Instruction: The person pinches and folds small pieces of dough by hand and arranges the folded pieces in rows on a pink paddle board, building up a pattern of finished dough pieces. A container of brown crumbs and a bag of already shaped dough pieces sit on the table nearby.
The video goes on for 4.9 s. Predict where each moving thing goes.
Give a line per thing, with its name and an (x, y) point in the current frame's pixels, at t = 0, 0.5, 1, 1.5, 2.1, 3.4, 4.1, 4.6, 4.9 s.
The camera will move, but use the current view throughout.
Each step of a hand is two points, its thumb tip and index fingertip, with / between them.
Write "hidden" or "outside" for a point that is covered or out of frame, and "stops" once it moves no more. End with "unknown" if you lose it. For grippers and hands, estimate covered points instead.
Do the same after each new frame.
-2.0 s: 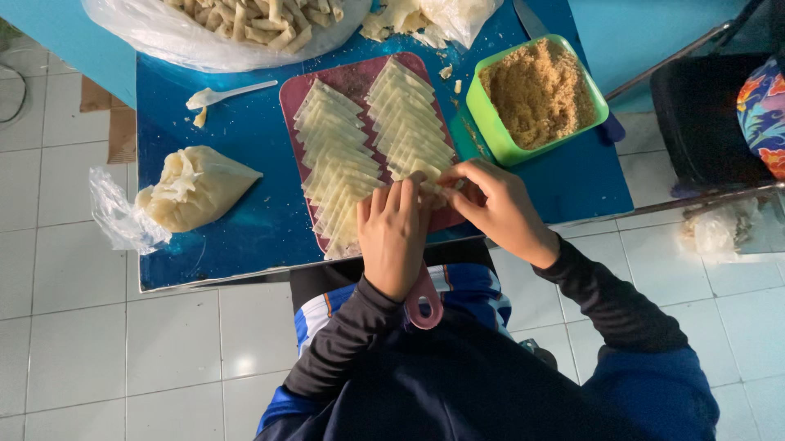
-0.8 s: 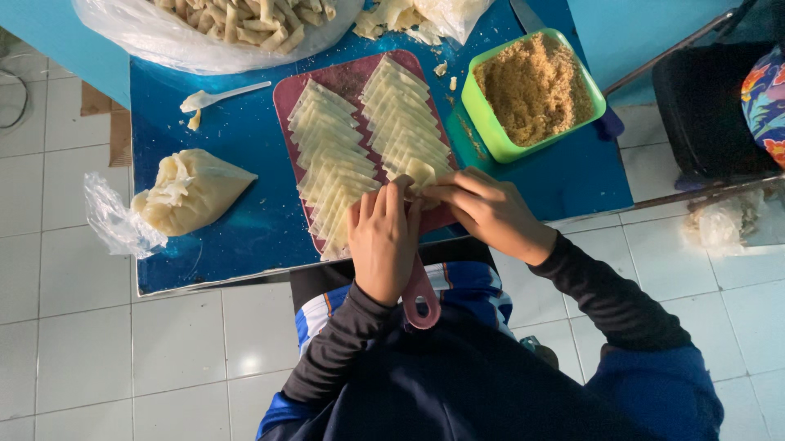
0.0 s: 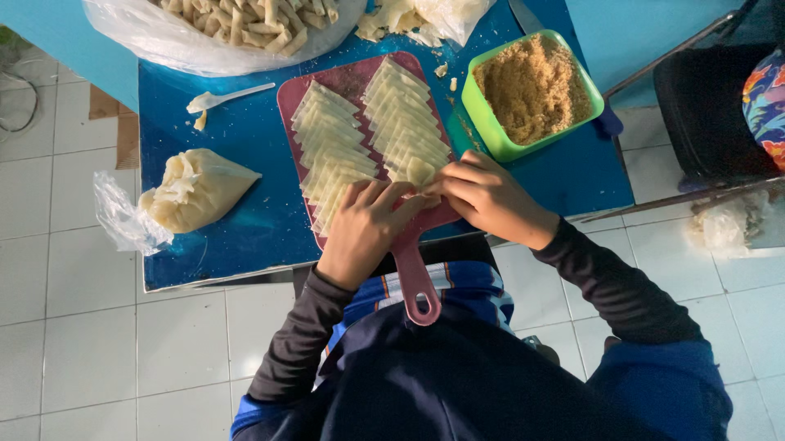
thin pale dough wrapper: (424, 192) (424, 191) (426, 187) (424, 185) (420, 176) (413, 159) hidden hidden hidden
left hand: (405, 222)/(428, 196) (410, 195)/(407, 185) (419, 188)/(412, 178) (412, 203)/(415, 185) (409, 193)/(413, 174) (399, 201)/(402, 170) (411, 211)/(413, 186) (408, 213)/(408, 191) (399, 205)/(396, 183)
right hand: (449, 197)/(436, 192) (427, 201)/(428, 184) (433, 187)/(434, 172) (437, 199)/(434, 184) (434, 181)/(430, 170) (431, 168)/(414, 140) (439, 25)/outside (510, 124)/(507, 117) (509, 114)/(511, 112)

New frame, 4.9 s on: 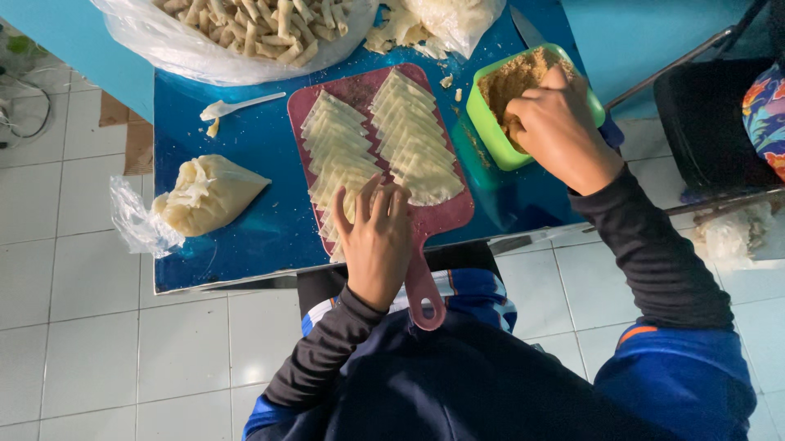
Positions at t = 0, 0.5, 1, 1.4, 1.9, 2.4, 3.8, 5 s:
left hand: (404, 212)/(402, 191) (404, 202)/(390, 183) (426, 201)/(388, 185) (418, 195)/(386, 182) (414, 196)/(391, 190) (431, 198)/(405, 178) (426, 198)/(425, 183) (422, 199)/(416, 177)
right hand: (512, 124)/(514, 122) (479, 136)/(482, 132) (427, 194)/(428, 184) (436, 187)/(430, 177) (435, 189)/(434, 180) (439, 184)/(436, 174) (461, 190)/(469, 178) (453, 202)/(433, 188)

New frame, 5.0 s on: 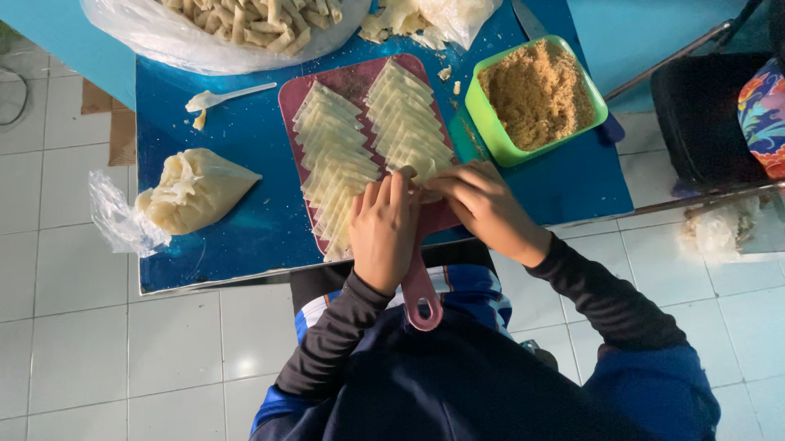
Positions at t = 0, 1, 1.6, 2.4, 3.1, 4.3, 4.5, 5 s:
thin pale dough wrapper: (422, 184) (416, 181) (421, 181) (422, 177) (416, 162) (412, 157) (427, 149) hidden
left hand: (418, 194)/(412, 172) (417, 183)/(408, 174) (415, 194)/(413, 176) (405, 190)/(414, 164) (402, 174)/(404, 152) (383, 193)/(382, 149) (389, 198)/(388, 159) (422, 198)/(425, 169)
right hand: (449, 198)/(429, 183) (429, 180)/(430, 169) (437, 191)/(431, 178) (433, 179)/(434, 166) (435, 164)/(427, 150) (425, 164)/(418, 142) (433, 159)/(431, 145) (451, 58)/(455, 20)

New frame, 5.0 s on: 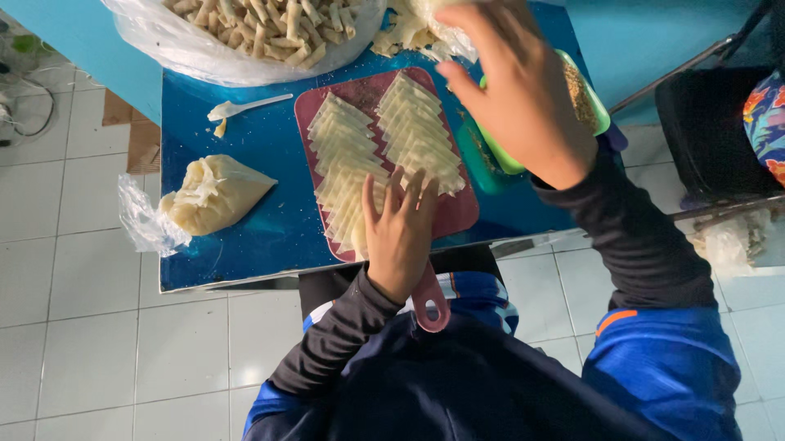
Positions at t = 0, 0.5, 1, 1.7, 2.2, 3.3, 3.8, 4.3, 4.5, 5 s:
thin pale dough wrapper: (434, 175) (434, 175) (434, 175) (434, 175) (423, 187) (430, 187) (434, 183) (436, 184) (436, 184) (429, 185)
left hand: (429, 206)/(433, 177) (424, 209)/(431, 182) (403, 211)/(403, 178) (450, 258)/(453, 223) (409, 207)/(397, 178) (404, 188)/(393, 177) (411, 184)/(403, 178) (419, 187)/(417, 174) stops
right hand: (458, 71)/(462, 36) (516, 143)/(516, 135) (518, 118)/(523, 117) (429, 187)/(421, 181) (435, 191)/(426, 177) (447, 186)/(439, 175) (457, 190)/(446, 176) (462, 192)/(467, 181) (458, 191)/(467, 182) (438, 192)/(446, 181)

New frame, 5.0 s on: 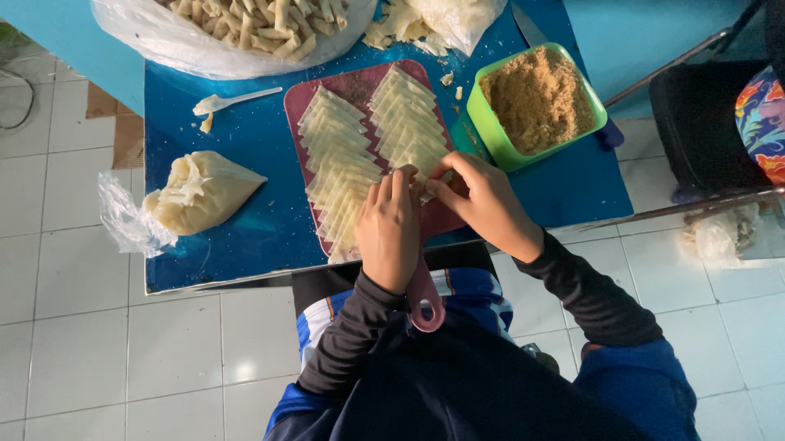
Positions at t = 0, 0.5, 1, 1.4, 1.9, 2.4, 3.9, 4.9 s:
left hand: (417, 188)/(412, 173) (415, 187)/(412, 175) (419, 189)/(413, 172) (416, 187)/(410, 179) (418, 194)/(415, 179) (411, 207)/(412, 183) (411, 181)/(408, 170) (408, 183)/(410, 170)
right hand: (432, 188)/(440, 177) (440, 197)/(447, 175) (437, 184)/(440, 166) (439, 184)/(440, 169) (438, 188)/(437, 172) (440, 198)/(428, 181) (426, 179)/(428, 163) (436, 177)/(430, 162)

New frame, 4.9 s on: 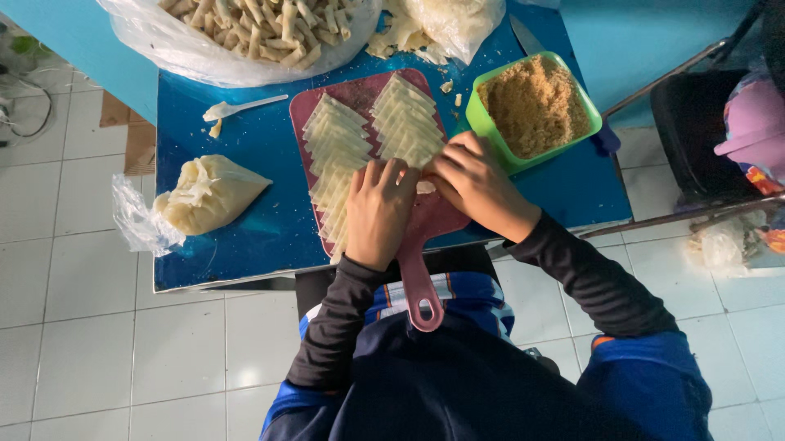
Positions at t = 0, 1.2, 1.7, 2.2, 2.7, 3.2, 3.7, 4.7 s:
thin pale dough wrapper: (424, 181) (420, 174) (418, 156) (420, 131) (468, 165) hidden hidden hidden
left hand: (410, 187)/(411, 174) (406, 194)/(411, 164) (411, 194)/(398, 149) (440, 229)/(438, 187) (437, 185)/(435, 165) (431, 172)/(428, 152) (410, 164)/(396, 141) (414, 192)/(418, 175)
right hand: (437, 182)/(431, 167) (440, 179)/(435, 163) (439, 170)/(429, 151) (436, 136)/(436, 126) (469, 167)/(470, 163) (533, 84)/(526, 86) (509, 137)/(515, 129) (513, 138)/(515, 139)

